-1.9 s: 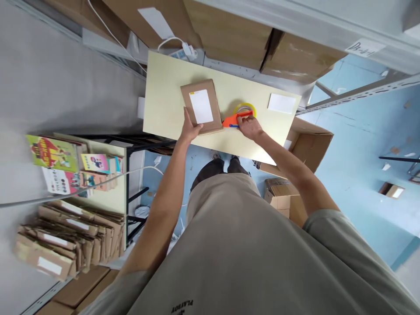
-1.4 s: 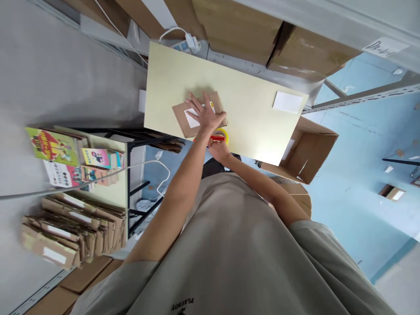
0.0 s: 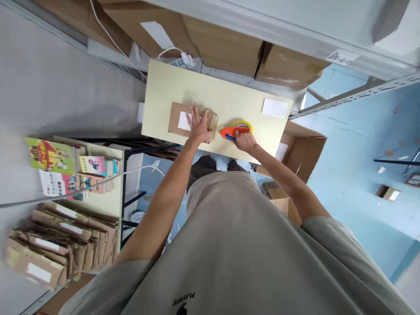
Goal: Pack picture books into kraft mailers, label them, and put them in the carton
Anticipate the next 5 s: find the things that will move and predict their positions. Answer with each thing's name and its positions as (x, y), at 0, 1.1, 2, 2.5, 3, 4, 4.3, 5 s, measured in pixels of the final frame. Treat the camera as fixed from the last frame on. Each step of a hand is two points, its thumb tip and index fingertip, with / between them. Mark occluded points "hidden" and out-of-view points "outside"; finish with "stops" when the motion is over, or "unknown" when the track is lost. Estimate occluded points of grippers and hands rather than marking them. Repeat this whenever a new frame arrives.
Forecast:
small kraft mailer: (192, 122) (169, 120) (187, 120) (198, 118) (198, 109) (182, 109) (178, 98) (194, 119)
orange and blue tape dispenser: (236, 131) (244, 87) outside stops
left hand: (217, 132)/(208, 110) (230, 120)/(242, 94) (202, 113)/(191, 99) (186, 126)/(179, 126) unknown
right hand: (232, 139)/(237, 131) (237, 101)/(245, 103) (249, 35)/(272, 9) (221, 136)/(217, 128) (205, 123)/(210, 106) (199, 119)/(209, 111) (209, 126)/(212, 129) (212, 124)/(221, 125)

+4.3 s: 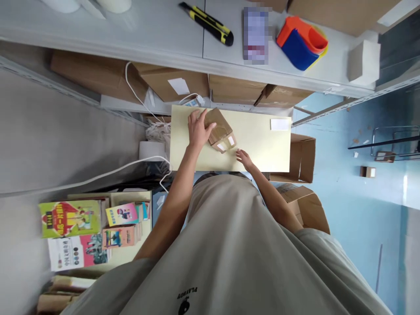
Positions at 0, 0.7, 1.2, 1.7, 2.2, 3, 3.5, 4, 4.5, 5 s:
small kraft mailer: (220, 130) (229, 144) (241, 133) stops
white shipping label: (280, 124) (280, 124) (280, 124) (280, 124) (280, 124) (279, 122) (285, 120) (295, 121) (292, 123) (304, 129)
left hand: (217, 125)/(210, 114) (215, 140)/(211, 146) (220, 142)/(220, 141) (217, 143)/(213, 135) (267, 133)/(265, 126) (270, 125)/(269, 124) (278, 118)/(276, 123) (283, 129)/(285, 121) (286, 129)/(285, 124) (288, 125)/(285, 121)
right hand: (236, 148)/(235, 150) (243, 145)/(246, 144) (255, 144)/(254, 141) (268, 139)/(265, 135) (280, 127)/(282, 128) (285, 123)/(283, 127) (276, 121)/(276, 120) (302, 117)/(297, 120) (299, 120)/(293, 124) (313, 127)/(302, 133)

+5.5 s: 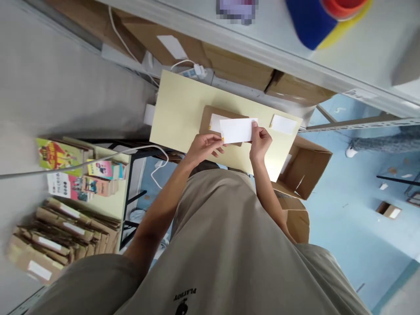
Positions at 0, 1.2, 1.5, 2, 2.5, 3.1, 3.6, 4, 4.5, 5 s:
white shipping label: (238, 130) (125, 122) (125, 107) (130, 104) (129, 103) (125, 125) (168, 123) (196, 118) (213, 120) (221, 129)
label backing paper: hidden hidden hidden hidden hidden hidden (177, 116) (123, 79) hidden hidden
left hand: (228, 141)/(224, 143) (114, 114)/(130, 124) (116, 127)/(129, 130) (118, 124)/(131, 129) (119, 123)/(129, 127) (133, 132)/(137, 131) (170, 126)/(168, 124) (129, 82)/(125, 84) (212, 141)/(211, 127) (211, 117)/(211, 122)
right hand: (257, 120)/(251, 135) (122, 124)/(150, 129) (133, 111)/(155, 120) (139, 108)/(159, 117) (134, 109)/(156, 115) (119, 126)/(139, 131) (160, 123)/(177, 133) (202, 125)/(207, 135) (218, 125)/(220, 133) (240, 135)/(242, 140)

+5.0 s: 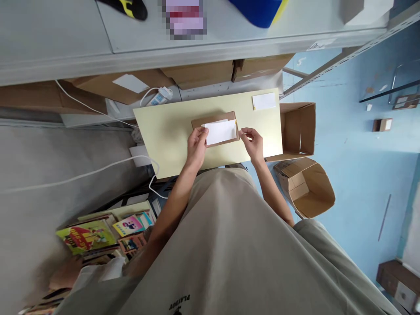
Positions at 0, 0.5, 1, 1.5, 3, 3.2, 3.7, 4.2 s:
white shipping label: (220, 132) (219, 133) (216, 130) (215, 130) (211, 129) (215, 128) (215, 126) (216, 129)
left hand: (207, 127)/(207, 132) (205, 129)/(203, 135) (203, 127)/(202, 130) (201, 127)/(201, 130) (202, 129)/(202, 130) (202, 128)/(202, 130) (208, 131)/(199, 127) (208, 135)/(199, 126)
right hand: (238, 129)/(240, 132) (233, 130)/(236, 135) (228, 125)/(229, 131) (228, 125)/(229, 130) (212, 128)/(211, 131) (210, 129)/(208, 132) (203, 121)/(206, 124) (227, 132)/(229, 132)

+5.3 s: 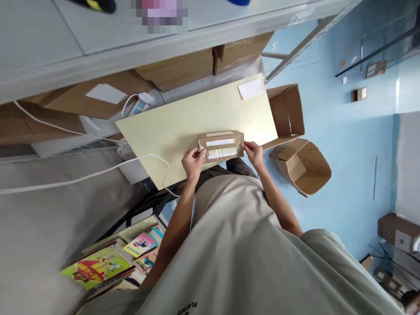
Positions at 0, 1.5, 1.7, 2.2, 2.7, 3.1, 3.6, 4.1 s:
small kraft mailer: (221, 146) (287, 109) (282, 101) (282, 101) hidden hidden hidden hidden
white shipping label: (220, 142) hidden hidden (293, 99) hidden hidden hidden hidden
left hand: (204, 150)/(202, 148) (284, 106)/(284, 100) (275, 107)/(273, 101) (263, 126)/(265, 118) (208, 178)/(203, 165) (166, 240)/(147, 243) (156, 277)/(139, 281) (138, 311)/(129, 313)
right hand: (241, 141)/(241, 144) (282, 125)/(280, 128) (279, 122)/(279, 124) (284, 111)/(280, 115) (222, 159)/(218, 152) (160, 237)/(162, 221) (115, 297)/(127, 274) outside/(123, 302)

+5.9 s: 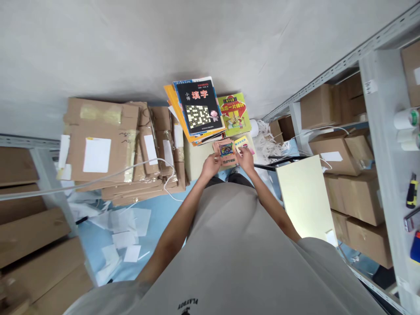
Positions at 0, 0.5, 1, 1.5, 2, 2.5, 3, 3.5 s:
black crossword book: (200, 107) (201, 107) (253, 133) (321, 183) (360, 205) (383, 217) (379, 225) (385, 228)
left hand: (221, 156)/(222, 154) (207, 126)/(200, 120) (239, 139)/(235, 138) (306, 178)/(298, 172) (346, 202)/(332, 193) (363, 219)/(354, 213) (370, 215)/(354, 205) (372, 224)/(360, 214)
right hand: (235, 150)/(235, 148) (216, 117)/(218, 120) (266, 148)/(264, 145) (319, 200)/(311, 194) (356, 221)/(343, 211) (368, 214)/(359, 206) (383, 231)/(360, 216) (379, 231)/(368, 217)

